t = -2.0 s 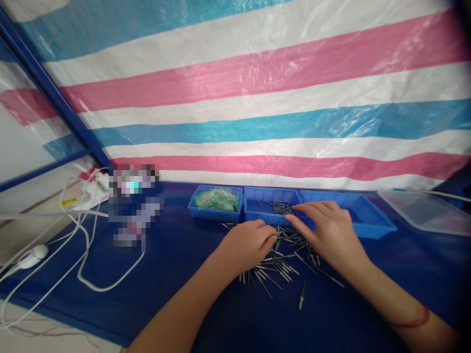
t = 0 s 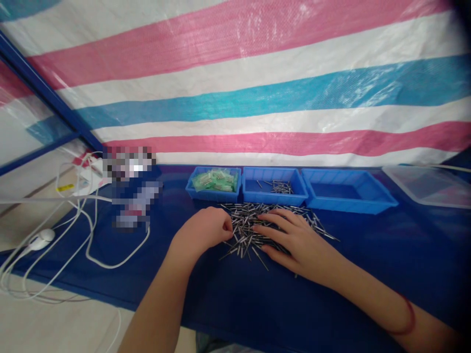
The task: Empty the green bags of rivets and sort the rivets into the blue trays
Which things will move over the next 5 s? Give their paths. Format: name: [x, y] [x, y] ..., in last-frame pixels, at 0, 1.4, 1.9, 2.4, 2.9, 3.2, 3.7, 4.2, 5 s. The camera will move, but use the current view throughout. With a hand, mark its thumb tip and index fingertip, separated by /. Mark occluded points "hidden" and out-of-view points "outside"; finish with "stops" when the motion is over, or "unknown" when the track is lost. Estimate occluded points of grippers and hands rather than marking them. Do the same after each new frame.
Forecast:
metal rivet: hidden hidden hidden hidden [255, 214] [271, 218] [278, 215] [295, 188] hidden
left hand: [229, 236]/[231, 238] [239, 232]/[237, 233] [235, 231]/[233, 235] [232, 230]/[231, 232] [250, 215]/[252, 220] [269, 221]/[272, 218] [274, 218]/[275, 219] [267, 211]/[272, 208] [249, 230]/[255, 230]
right hand: [266, 247]/[253, 232] [267, 247]/[254, 233] [267, 247]/[254, 233] [268, 248]/[253, 233] [271, 236]/[263, 223] [276, 228]/[268, 225] [282, 220]/[279, 220] [297, 196]/[299, 194] [295, 213]/[291, 210]

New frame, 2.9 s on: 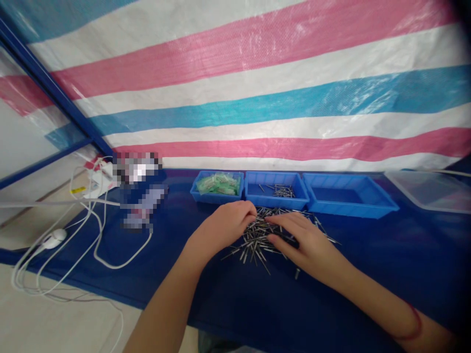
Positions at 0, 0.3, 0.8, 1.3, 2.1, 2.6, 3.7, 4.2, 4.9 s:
metal rivet: [257, 216] [273, 220] [279, 217] [296, 192] hidden hidden hidden hidden hidden
left hand: [252, 217]/[254, 222] [271, 222]/[274, 220] [275, 220]/[277, 221] [269, 213]/[273, 210] [252, 231]/[258, 232] [257, 233]/[264, 235] [276, 241]/[272, 240] [272, 223]/[272, 225] [266, 236]/[264, 235]
right hand: [273, 237]/[265, 225] [277, 229]/[270, 227] [283, 222]/[280, 223] [298, 199]/[300, 198] [296, 215]/[292, 213] [293, 219]/[288, 215] [288, 224]/[284, 221] [287, 227]/[280, 224] [284, 230]/[279, 227]

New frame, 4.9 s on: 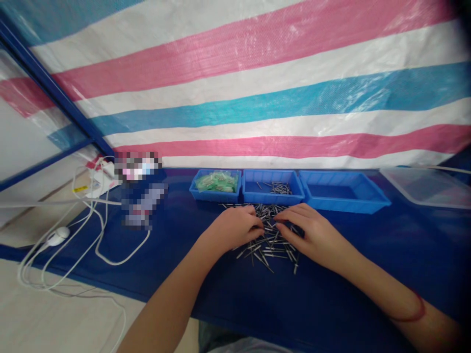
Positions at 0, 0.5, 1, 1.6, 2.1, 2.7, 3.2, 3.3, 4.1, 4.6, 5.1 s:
metal rivet: hidden hidden hidden hidden hidden hidden hidden hidden [264, 218] [277, 218] [281, 216]
left hand: [263, 231]/[260, 231] [259, 231]/[255, 230] [277, 218]/[276, 219] [282, 223]/[282, 223] [288, 234]/[278, 230] [279, 214]/[275, 217] [254, 216]/[252, 223] [248, 222]/[247, 227] [263, 224]/[260, 224] [276, 221]/[279, 221] [280, 219]/[279, 218]
right hand: [279, 226]/[274, 223] [278, 228]/[274, 227] [279, 221]/[278, 220] [284, 221]/[282, 218] [283, 222]/[283, 224] [290, 218]/[286, 220] [295, 201]/[294, 200] [296, 205]/[294, 206] [278, 225]/[276, 224] [278, 220]/[277, 229] [280, 217]/[280, 227]

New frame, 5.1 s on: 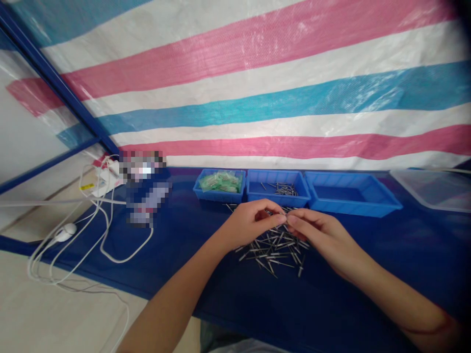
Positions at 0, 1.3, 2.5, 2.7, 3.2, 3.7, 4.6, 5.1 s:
metal rivet: hidden hidden hidden hidden hidden [276, 220] [283, 220] [288, 197]
left hand: [286, 220]/[285, 219] [264, 220]/[274, 223] [271, 228]/[267, 225] [271, 227]/[268, 225] [270, 234]/[266, 223] [274, 225]/[269, 223] [291, 231]/[284, 229] [276, 215]/[272, 205]
right hand: [286, 218]/[285, 229] [300, 194]/[301, 190] [288, 222]/[284, 222] [285, 225]/[282, 225] [285, 227]/[281, 226] [284, 226]/[281, 223] [289, 222]/[288, 224] [294, 204]/[290, 202]

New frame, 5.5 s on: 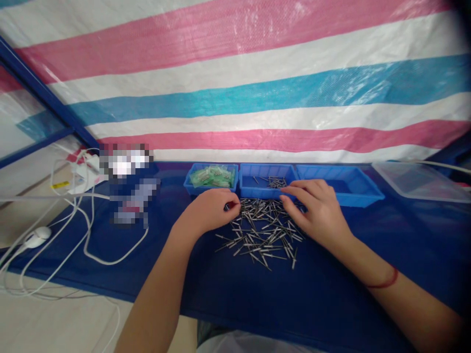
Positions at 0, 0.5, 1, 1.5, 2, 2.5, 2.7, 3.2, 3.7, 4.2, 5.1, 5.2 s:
pile of metal rivets: [265, 228] [261, 222] [262, 224] [268, 236] [268, 236] [268, 236] [268, 236] [268, 236] [268, 236] [255, 227] [271, 229] [270, 229]
metal rivet: hidden hidden hidden [260, 230] [273, 216] [277, 206] [279, 206] [284, 182] hidden hidden hidden hidden
left hand: [238, 208]/[238, 212] [242, 238]/[251, 239] [250, 235]/[255, 235] [256, 236]/[255, 238] [275, 219]/[272, 217] [274, 208]/[274, 210] [275, 210]/[275, 211] [269, 210]/[273, 205] [249, 199]/[254, 200] [231, 202]/[235, 207] [250, 219]/[251, 219] [253, 220]/[258, 217]
right hand: [284, 201]/[280, 194] [258, 249]/[253, 247] [271, 231]/[266, 233] [263, 243]/[262, 242] [275, 221]/[272, 222] [277, 213]/[274, 217] [282, 212]/[281, 211] [289, 190]/[288, 184] [285, 212]/[278, 204] [266, 239]/[258, 226] [301, 217]/[285, 214] [293, 222]/[273, 214]

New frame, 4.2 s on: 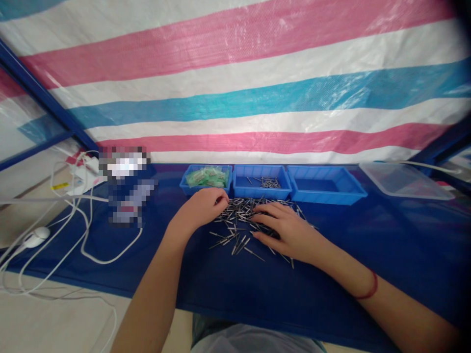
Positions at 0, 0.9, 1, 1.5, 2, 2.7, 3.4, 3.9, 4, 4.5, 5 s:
pile of metal rivets: [246, 224] [262, 225] [261, 226] [255, 227] [256, 225] [263, 224] [257, 223] [257, 220] [258, 219] [264, 225] [264, 225]
metal rivet: hidden hidden hidden hidden hidden hidden hidden [283, 225] [283, 225] [263, 201] [260, 207]
left hand: [224, 201]/[228, 206] [242, 217]/[244, 218] [245, 218]/[250, 215] [241, 219]/[240, 222] [228, 207]/[229, 204] [227, 257]/[223, 214] [231, 259]/[223, 207] [243, 246]/[242, 214] [246, 245]/[245, 214] [261, 208]/[262, 206] [258, 211]/[259, 211]
right hand: [257, 236]/[250, 223] [290, 214]/[275, 212] [282, 220]/[264, 212] [270, 229]/[260, 214] [287, 222]/[275, 210] [317, 264]/[329, 213] [293, 263]/[293, 219] [289, 235]/[282, 229] [289, 232]/[283, 228] [269, 202]/[265, 206] [266, 210]/[265, 205]

